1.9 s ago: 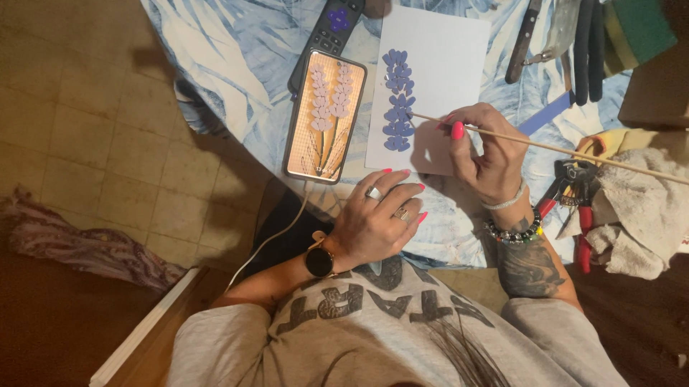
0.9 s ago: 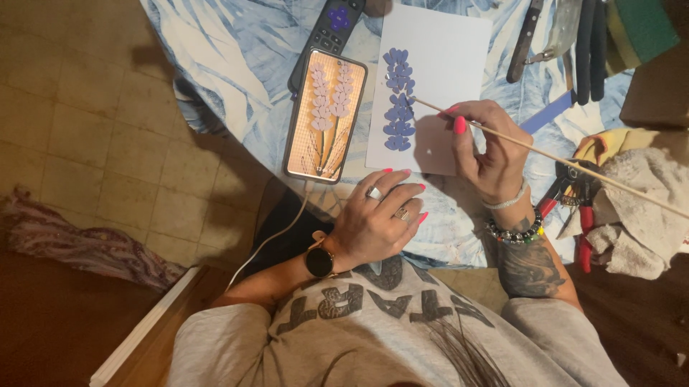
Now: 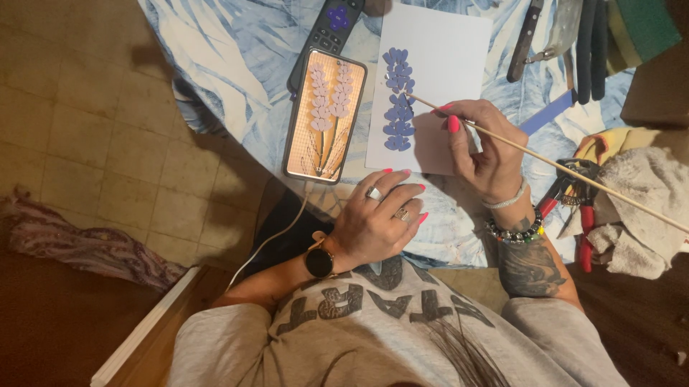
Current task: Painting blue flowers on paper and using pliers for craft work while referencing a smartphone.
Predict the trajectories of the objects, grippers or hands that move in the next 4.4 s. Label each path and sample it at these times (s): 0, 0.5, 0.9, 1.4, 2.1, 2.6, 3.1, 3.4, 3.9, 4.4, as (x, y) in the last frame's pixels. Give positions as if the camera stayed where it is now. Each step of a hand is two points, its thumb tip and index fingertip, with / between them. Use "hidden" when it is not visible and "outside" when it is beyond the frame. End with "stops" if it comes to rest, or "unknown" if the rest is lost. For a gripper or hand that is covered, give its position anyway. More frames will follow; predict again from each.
long wooden skewer: (553, 164) (561, 154) (567, 146) (546, 165) (549, 169) (537, 170) stops
right hand: (450, 118)/(443, 110) (465, 116)/(459, 110) (472, 113)/(465, 115) (449, 121)/(443, 115) (452, 116)/(446, 105) (442, 116)/(433, 108) stops

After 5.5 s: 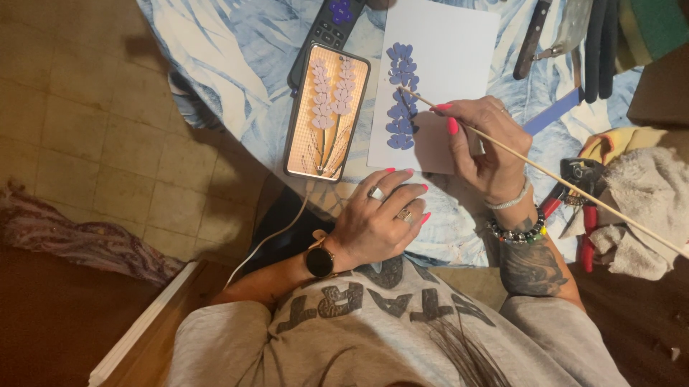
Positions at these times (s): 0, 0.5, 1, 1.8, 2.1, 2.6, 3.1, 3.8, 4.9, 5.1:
long wooden skewer: (545, 171) (544, 171) (561, 162) (562, 158) (565, 160) (554, 163) (562, 152) (552, 158) (552, 153) (557, 153)
larger blue paper petal: hidden hidden (415, 80) (415, 80) (418, 78) (429, 70) stops
right hand: (447, 119)/(441, 110) (446, 121)/(440, 109) (467, 109)/(462, 97) (465, 112)/(458, 105) (474, 107)/(467, 101) (464, 108)/(459, 99) (472, 111)/(462, 107) (464, 104)/(453, 98) stops

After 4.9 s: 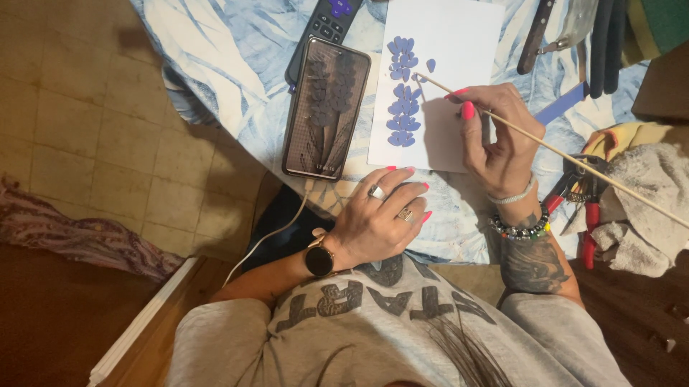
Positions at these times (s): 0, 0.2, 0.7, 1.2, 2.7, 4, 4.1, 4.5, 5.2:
long wooden skewer: (559, 153) (563, 153) (559, 154) (560, 153) (561, 154) (495, 34) stops
tiny white adhesive piece: (415, 76) (415, 79) (415, 80) (414, 79) (414, 77) hidden hidden (431, 113) (466, 171)
left hand: (423, 208)/(421, 204) (423, 208)/(421, 204) (424, 208)/(421, 205) (423, 208)/(421, 204) (423, 208)/(419, 204) (415, 212)/(406, 210) (416, 212)/(406, 209) (414, 223)/(421, 204) (463, 192)/(467, 184)
right hand: (466, 102)/(457, 95) (465, 104)/(459, 98) (464, 107)/(455, 101) (467, 103)/(458, 96) (470, 112)/(463, 108) (417, 83)/(417, 71) (414, 82)/(415, 71) (440, 111)/(437, 109) (462, 174)/(443, 170)

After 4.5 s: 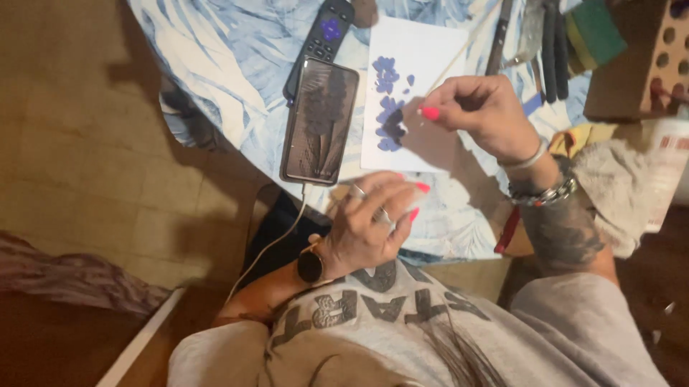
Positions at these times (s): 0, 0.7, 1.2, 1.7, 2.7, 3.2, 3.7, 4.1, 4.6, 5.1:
tiny white adhesive piece: (420, 111) (455, 155) (450, 163) (444, 172) (388, 171) (366, 171) (369, 176) (430, 174) (443, 179) (456, 186)
left hand: (413, 208)/(418, 189) (456, 170)/(458, 164) (437, 167)/(439, 164) (432, 168)/(431, 163) (402, 200)/(403, 181) (329, 239)/(331, 205) (362, 197)/(361, 179) (441, 186)/(430, 174) (453, 184)/(434, 193) (454, 187)/(441, 205)
right hand: (427, 110)/(424, 109) (451, 164)/(434, 161) (444, 174)/(455, 161) (447, 175)/(455, 173) (448, 159)/(444, 157) (376, 176)/(380, 165) (384, 182)/(392, 179) (439, 175)/(433, 177) (453, 179)/(437, 179) (452, 187)/(456, 180)

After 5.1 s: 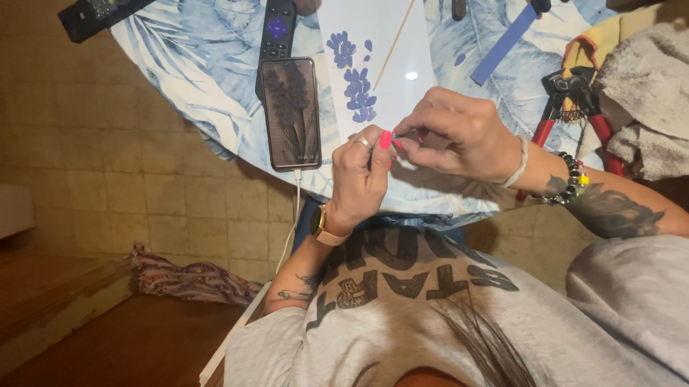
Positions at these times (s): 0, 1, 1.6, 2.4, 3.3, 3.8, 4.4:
long wooden skewer: (409, 12) (409, 12) (409, 12) (409, 12) (409, 12) (409, 12) (426, 11)
tiny white adhesive piece: (394, 137) hidden (352, 67) (349, 64) hidden hidden hidden
left hand: (385, 138)/(391, 159) (386, 159)/(381, 158) (385, 157)/(373, 149) (382, 156)/(373, 152) (381, 157)/(373, 151) (390, 176)/(380, 170) (398, 177)/(389, 176)
right hand: (397, 139)/(399, 131) (395, 111)/(399, 104) (363, 64)/(349, 61) (357, 62)/(351, 61) (372, 43)/(373, 27) (398, 37)/(426, 53) (416, 40)/(435, 42)

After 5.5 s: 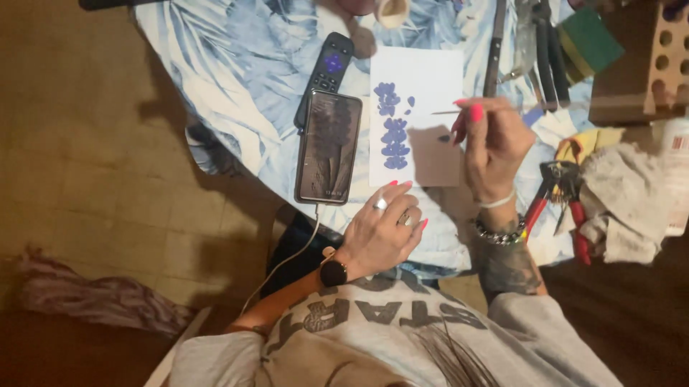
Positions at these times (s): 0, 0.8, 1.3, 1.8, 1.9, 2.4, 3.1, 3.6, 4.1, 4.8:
long wooden skewer: (554, 105) (514, 114) (511, 114) (506, 117) (504, 120) (510, 117) (510, 116) (509, 114) (507, 113) (500, 119)
left hand: (426, 222)/(415, 214) (418, 211)/(409, 208) stops
right hand: (475, 106)/(458, 111) (436, 113)/(426, 117) (432, 113)/(424, 117) (435, 114)/(426, 118) (434, 115)/(425, 119) (435, 114)/(426, 118) (436, 113)/(427, 117) (434, 113)/(426, 117) (436, 114)/(428, 117) (431, 114)/(422, 117)

